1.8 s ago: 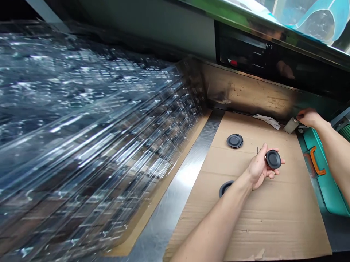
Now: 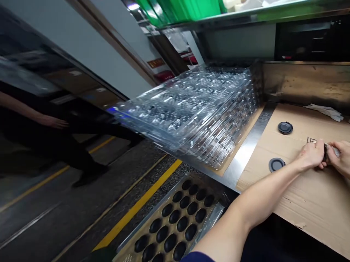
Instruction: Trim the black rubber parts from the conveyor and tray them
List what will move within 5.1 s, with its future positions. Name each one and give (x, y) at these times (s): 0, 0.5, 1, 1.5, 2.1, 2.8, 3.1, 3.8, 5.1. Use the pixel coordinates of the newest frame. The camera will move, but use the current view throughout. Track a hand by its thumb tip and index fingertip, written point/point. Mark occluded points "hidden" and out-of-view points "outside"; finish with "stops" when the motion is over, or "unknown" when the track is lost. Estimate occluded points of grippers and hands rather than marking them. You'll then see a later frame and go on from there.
black rubber part: (325, 153) (326, 154) (319, 154) (314, 148) (316, 149) (309, 139) (312, 142) (312, 142) (291, 130)
cream half-round sponge: (326, 159) (326, 159) (326, 159) (326, 159) (326, 159) (318, 139) (310, 144) (319, 146) (306, 152)
white cloth-wrapped trimming blade: (335, 151) (336, 149) (333, 154) (341, 146) (344, 148) outside stops
left hand: (322, 140)/(329, 160) (323, 142)/(328, 159) (315, 140)/(326, 156) (306, 139)/(325, 149) (312, 136)/(327, 150) (305, 133)/(317, 130) (307, 133)/(321, 134) (310, 134)/(321, 136) (294, 120)/(291, 123)
right hand: (325, 148)/(327, 149) (327, 147)/(326, 149) (328, 148)/(323, 148) (334, 143)/(330, 145) (338, 148)/(333, 149) (315, 146)/(313, 139) (311, 146)/(306, 140) (312, 149)/(319, 139) (311, 150)/(309, 150)

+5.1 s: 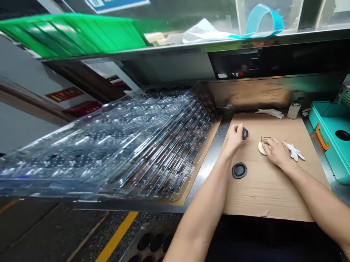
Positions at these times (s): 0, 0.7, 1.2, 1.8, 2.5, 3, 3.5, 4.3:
black rubber part: (244, 133) (243, 133) (244, 134) (245, 135) (251, 136) outside (269, 219) (260, 218)
black rubber part: hidden (242, 138) (243, 139) (245, 139) (250, 142) outside (269, 223) (260, 221)
cream half-round sponge: (262, 148) (261, 149) (261, 149) (261, 150) (265, 151) (269, 153) stops
left hand: (243, 124)/(242, 127) (249, 136)/(241, 135) unknown
right hand: (264, 145)/(264, 145) (262, 147)/(264, 147) (262, 148)/(264, 147) (262, 148)/(264, 147) (262, 149)/(265, 147) outside outside outside

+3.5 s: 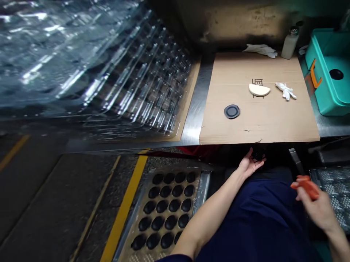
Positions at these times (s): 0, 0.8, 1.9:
black rubber part: (258, 154) (251, 153) (253, 156)
black rubber part: (258, 156) (251, 156) (252, 159)
orange air blow gun: (306, 187) (272, 184) (275, 185)
left hand: (252, 149)/(261, 153) (256, 157)/(252, 148) (258, 161)/(255, 150)
right hand: (301, 185)/(300, 180) (270, 186)/(275, 193) (272, 187)/(276, 194)

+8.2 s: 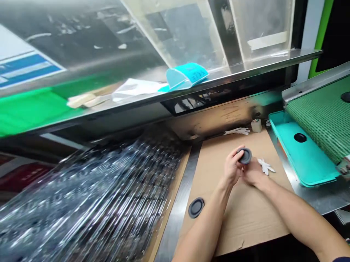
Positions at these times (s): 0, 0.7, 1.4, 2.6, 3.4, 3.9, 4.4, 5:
black rubber part: (244, 156) (233, 162) (231, 161) (234, 167) (233, 166) (233, 163) (237, 168) (239, 169)
cream half-round sponge: hidden (229, 157) (229, 162) (230, 166) stops
white cloth-wrapped trimming blade: (266, 167) (266, 167) (266, 167) (251, 120) (255, 115) (233, 127) (239, 164) (241, 165)
left hand: (248, 148)/(247, 145) (227, 158)/(231, 155) (227, 158)/(231, 156) (227, 156)/(236, 158) (229, 160)/(235, 158) (226, 156)/(238, 158) (230, 156)/(242, 170) (234, 158)/(243, 171)

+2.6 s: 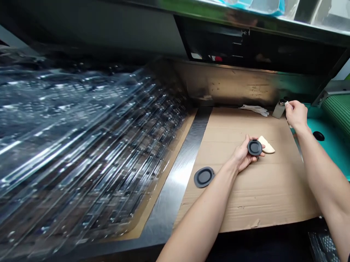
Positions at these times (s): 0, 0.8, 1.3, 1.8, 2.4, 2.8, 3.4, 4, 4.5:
black rubber part: (254, 148) (253, 146) (253, 143) (259, 149) (260, 150) (261, 151) (262, 151) (249, 146) (249, 142)
cream half-round sponge: (266, 146) (266, 146) (266, 146) (266, 146) (266, 146) (266, 146) (266, 146) (266, 146) (260, 141)
white cloth-wrapped trimming blade: (287, 105) (284, 102) (273, 103) (266, 145) (267, 146) (268, 147) (273, 155) (282, 150) (287, 153)
left hand: (250, 134)/(257, 139) (251, 139)/(257, 138) (247, 133)/(260, 139) (255, 135)/(263, 152) (259, 137)/(263, 154) (259, 139)/(263, 155) (261, 140)/(264, 155) (242, 140)/(254, 141) (242, 135)/(253, 136)
right hand: (287, 106)/(286, 107) (287, 103)/(285, 104) (274, 105)/(277, 109) (262, 143)/(261, 145) (264, 145)/(264, 150) (265, 147)/(263, 151) (265, 148)/(264, 152) (276, 138)/(276, 142) (262, 145)/(262, 140)

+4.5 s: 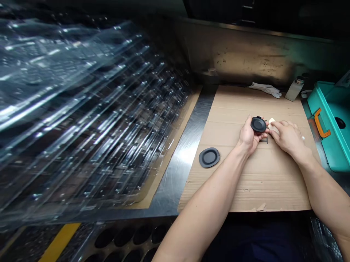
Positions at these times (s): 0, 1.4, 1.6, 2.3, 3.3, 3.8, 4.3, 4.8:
black rubber part: (258, 125) (260, 126) (260, 128) (257, 126) (240, 108) (242, 109) (244, 111) (246, 114)
black rubber part: hidden hidden hidden hidden outside outside outside (252, 126)
cream half-round sponge: (272, 122) (267, 129) (263, 132) (280, 127) (277, 130) (273, 128) (277, 126) (283, 124)
left hand: (250, 117)/(263, 118) (256, 120)/(265, 119) (257, 121)/(265, 120) (252, 119)/(262, 117) (248, 105)/(243, 107) (347, 85)/(348, 66) outside (247, 118)/(258, 118)
right hand: (272, 129)/(273, 124) (262, 137)/(260, 129) (261, 138)/(258, 129) (272, 131)/(271, 129) (270, 135)/(270, 130) (265, 136)/(265, 131) (268, 136)/(264, 131) (274, 126)/(273, 125)

